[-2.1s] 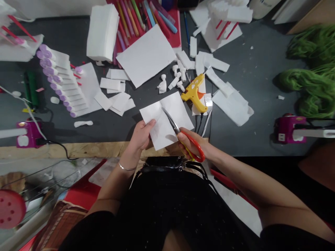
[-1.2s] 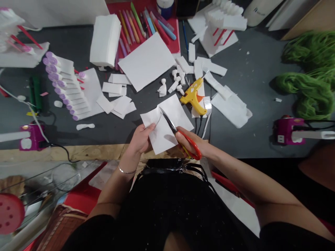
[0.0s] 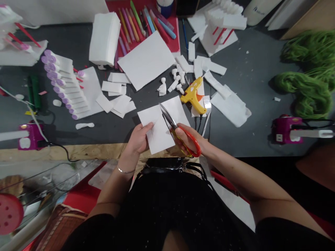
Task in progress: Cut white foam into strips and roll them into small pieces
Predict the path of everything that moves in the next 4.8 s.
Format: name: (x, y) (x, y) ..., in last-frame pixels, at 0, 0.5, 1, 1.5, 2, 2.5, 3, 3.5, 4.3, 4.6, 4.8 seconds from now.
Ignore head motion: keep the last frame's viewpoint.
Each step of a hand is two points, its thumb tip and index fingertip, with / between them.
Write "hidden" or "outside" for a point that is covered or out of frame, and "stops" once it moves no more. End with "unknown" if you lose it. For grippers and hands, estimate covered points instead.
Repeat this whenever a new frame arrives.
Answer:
scissors with red and yellow handles: (177, 132) (207, 102) (226, 83) stops
long white foam strip: (156, 129) (147, 113) (140, 85) (129, 82) (131, 82) (139, 81) (136, 79) (136, 79) (158, 94) (161, 107) (162, 111)
white foam rectangle: (178, 113) (176, 119) (176, 119) (175, 121) (172, 118) (185, 79) (197, 75) stops
yellow hot glue gun: (193, 96) (193, 96) (193, 96) (193, 96) (193, 96) (193, 96) (191, 99) (203, 96) (205, 99) stops
left hand: (156, 123)/(156, 122) (141, 109)/(146, 106) (133, 87)/(140, 78) (119, 83)/(126, 72) (119, 83)/(129, 70) (126, 83)/(137, 71) (120, 83)/(133, 69) (123, 83)/(131, 68) (142, 93)/(158, 88) (144, 99)/(146, 98) (149, 104)/(147, 101)
right hand: (172, 127)/(174, 136) (197, 109)/(201, 100) (224, 91)/(231, 79) (166, 112)/(166, 108) (164, 104)/(164, 105) (180, 62)/(181, 55) (174, 114)/(172, 109) (204, 102)/(203, 96) (175, 96)/(175, 102) (175, 105)/(177, 106) (176, 107)/(176, 106)

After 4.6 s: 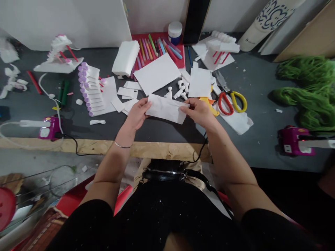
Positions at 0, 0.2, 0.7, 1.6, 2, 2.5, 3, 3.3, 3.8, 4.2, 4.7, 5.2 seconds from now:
long white foam strip: (167, 109) (168, 113) (166, 117) (165, 119) (165, 119) (165, 119) (166, 119) (165, 118) (166, 122) (170, 121) stops
left hand: (153, 101)/(154, 101) (156, 106)/(155, 104) (158, 110)/(159, 110) (150, 114)/(153, 115) (150, 114)/(154, 116) (151, 115)/(151, 117) (151, 113)/(152, 115) (151, 112)/(152, 113) (154, 116)/(156, 117) (156, 116)/(157, 117) (156, 117)/(154, 122) (154, 118)/(156, 121)
right hand: (180, 109)/(181, 110) (181, 111)/(180, 111) (179, 112)/(177, 114) (178, 112)/(174, 116) (178, 112)/(174, 117) (180, 117)/(176, 116) (179, 112)/(179, 111) (175, 115)/(175, 110) (178, 117)/(178, 118) (183, 115)/(181, 115) (184, 114)/(183, 119) (185, 117)/(183, 122)

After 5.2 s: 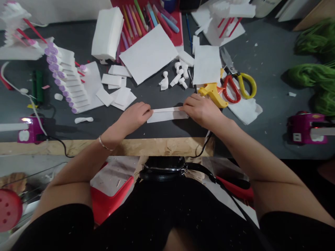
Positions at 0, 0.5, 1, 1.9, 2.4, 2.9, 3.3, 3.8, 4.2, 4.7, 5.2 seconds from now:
long white foam strip: (167, 114) (166, 114) (167, 115) (169, 114) (175, 109) (177, 101) (179, 102) (184, 98) (184, 97) (181, 101) (167, 110)
left hand: (148, 111)/(150, 115) (149, 116)/(149, 117) (152, 114)/(152, 114) (181, 103)/(175, 109) (176, 110)/(174, 114) (149, 97)/(153, 102) (178, 103)/(171, 110) (176, 105)/(166, 113) (174, 107)/(167, 112) (175, 105)/(169, 109) (180, 98)/(173, 104)
right hand: (183, 108)/(181, 113) (182, 111)/(182, 113) (180, 108)/(181, 108) (175, 96)/(183, 101) (181, 91)/(189, 98) (190, 82)/(196, 92) (190, 84)/(193, 91) (195, 78)/(199, 88) (197, 77)/(201, 87) (196, 78)/(197, 86) (177, 93)/(179, 95)

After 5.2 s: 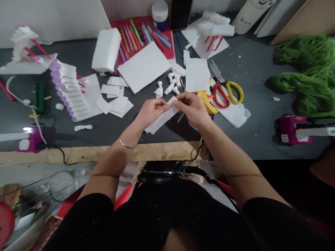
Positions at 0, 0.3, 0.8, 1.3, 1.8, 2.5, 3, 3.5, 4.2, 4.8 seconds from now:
long white foam strip: (163, 117) (163, 117) (162, 120) (162, 121) (163, 123) (162, 121) (163, 118) (164, 120) (163, 124) (162, 120)
right hand: (170, 101)/(173, 103) (170, 102)/(174, 104) (170, 105)/(173, 104) (172, 103)/(171, 103) (174, 104)/(168, 105) (174, 106)/(165, 104) (177, 99)/(172, 100) (173, 105)/(173, 106) (173, 104)/(173, 109) (172, 107)/(164, 105)

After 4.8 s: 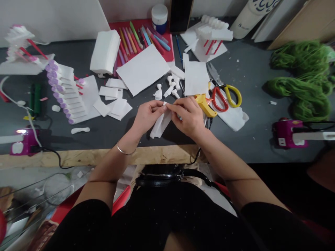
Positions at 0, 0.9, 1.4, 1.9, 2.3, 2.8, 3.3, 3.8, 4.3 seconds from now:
long white foam strip: (161, 123) (163, 119) (163, 119) (162, 120) (163, 118) (166, 115) (164, 119) (163, 116) (165, 115)
right hand: (171, 110)/(163, 108) (170, 109)/(169, 109) (172, 108)/(172, 111) (170, 109)/(166, 112) (171, 107)/(168, 105) (171, 106)/(171, 109) (172, 107)/(171, 114) (172, 107)/(167, 104) (169, 108)/(170, 110)

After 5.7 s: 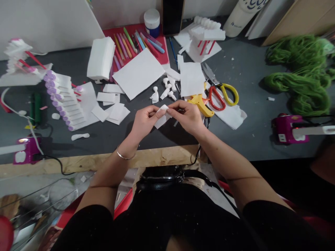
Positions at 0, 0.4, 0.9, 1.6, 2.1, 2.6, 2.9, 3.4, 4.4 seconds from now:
long white foam strip: (163, 115) (164, 116) (160, 114) (164, 113) (164, 109) (163, 110) (164, 108) (166, 105) (171, 100)
left hand: (168, 111)/(163, 116) (167, 110)/(163, 119) (166, 109)/(163, 113) (169, 111)/(165, 116) (171, 109)/(168, 114) (169, 111)/(167, 112) (168, 109)/(164, 115) (169, 108)/(164, 117) (169, 102)/(168, 106)
right hand: (166, 110)/(166, 111) (168, 110)/(170, 113) (167, 112)/(162, 111) (167, 111)/(169, 113) (169, 108)/(171, 115) (169, 111)/(164, 107) (166, 110)/(167, 111) (167, 107)/(169, 108) (169, 103)/(173, 107)

